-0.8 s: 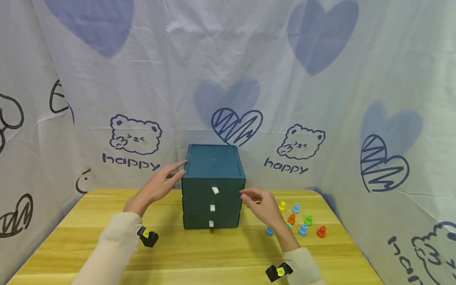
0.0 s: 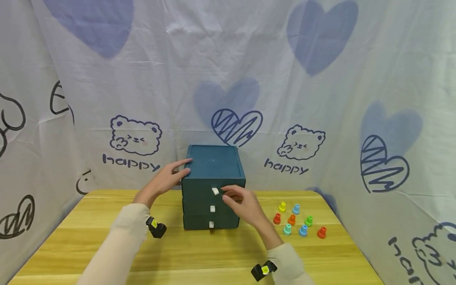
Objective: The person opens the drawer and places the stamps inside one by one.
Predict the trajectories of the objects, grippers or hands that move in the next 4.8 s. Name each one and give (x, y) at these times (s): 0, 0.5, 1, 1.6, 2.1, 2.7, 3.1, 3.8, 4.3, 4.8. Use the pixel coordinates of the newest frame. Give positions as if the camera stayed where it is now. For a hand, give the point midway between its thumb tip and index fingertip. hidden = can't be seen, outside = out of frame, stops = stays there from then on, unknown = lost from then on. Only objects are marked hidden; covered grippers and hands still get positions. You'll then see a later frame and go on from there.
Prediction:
dark teal drawer with white tab: (213, 190) (213, 190) (213, 189) (212, 190) (212, 191) (212, 194) (212, 195) (213, 199) stops
right hand: (220, 191) (216, 189) (213, 190) (213, 191) (213, 192) (213, 195) (213, 199) (213, 205) (213, 209) (213, 212)

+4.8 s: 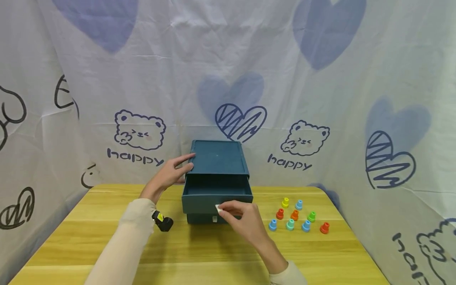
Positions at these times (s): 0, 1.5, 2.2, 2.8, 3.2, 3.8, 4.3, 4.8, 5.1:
dark teal drawer with white tab: (217, 197) (217, 203) (217, 208) stops
right hand: (217, 206) (217, 217) (217, 226) (228, 218) (260, 200) (265, 208) (265, 213) (266, 218) (267, 219)

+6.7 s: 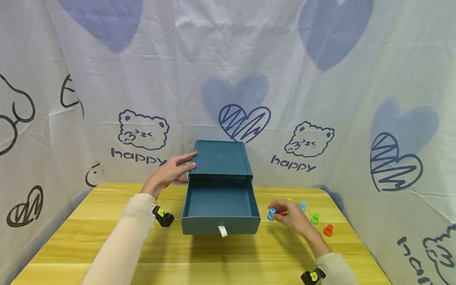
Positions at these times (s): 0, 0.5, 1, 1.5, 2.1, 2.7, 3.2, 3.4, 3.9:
blue stamp: (271, 215) (272, 207) (270, 202) (271, 196) (269, 188) (260, 178) (251, 177) (246, 177) (234, 176)
right hand: (267, 208) (266, 202) (265, 199) (266, 193) (264, 186) (256, 177) (247, 176) (243, 175) (232, 174)

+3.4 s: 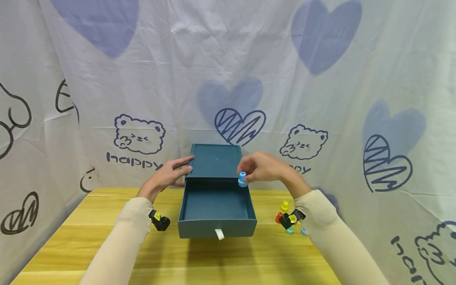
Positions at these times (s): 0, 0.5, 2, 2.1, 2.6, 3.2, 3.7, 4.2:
blue stamp: (242, 180) (230, 179) (209, 188) (208, 189) (209, 193) (207, 205) stops
right hand: (239, 178) (228, 176) (207, 185) (207, 185) (207, 190) (211, 187) (226, 181) (245, 182)

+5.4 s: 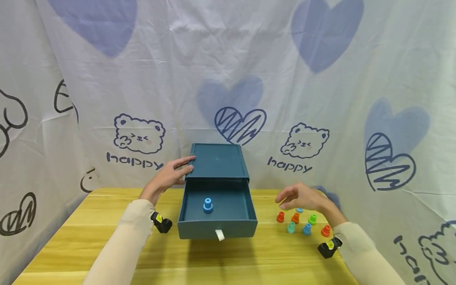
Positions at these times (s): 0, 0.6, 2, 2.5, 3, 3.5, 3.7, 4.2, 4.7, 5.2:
mint green stamp: (291, 228) (291, 228) (291, 228) (291, 228) (290, 228) (288, 230) (288, 230) (287, 229) (286, 225) (283, 222)
right hand: (275, 202) (282, 211) (285, 218) (285, 221) (284, 223) (282, 225) (282, 225) (281, 224) (279, 219) (276, 215)

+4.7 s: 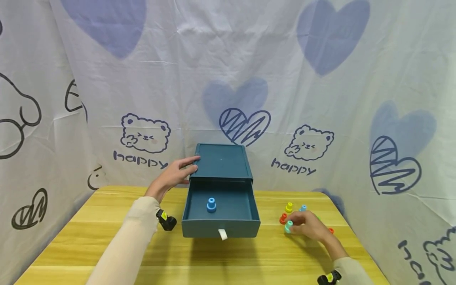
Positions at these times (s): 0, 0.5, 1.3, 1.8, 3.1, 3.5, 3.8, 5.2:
mint green stamp: (289, 226) (286, 223) (281, 212) (278, 207) (269, 187) (265, 183) (260, 181) (235, 180)
right hand: (281, 221) (279, 217) (275, 207) (273, 202) (264, 184) (260, 180) (256, 179) (232, 178)

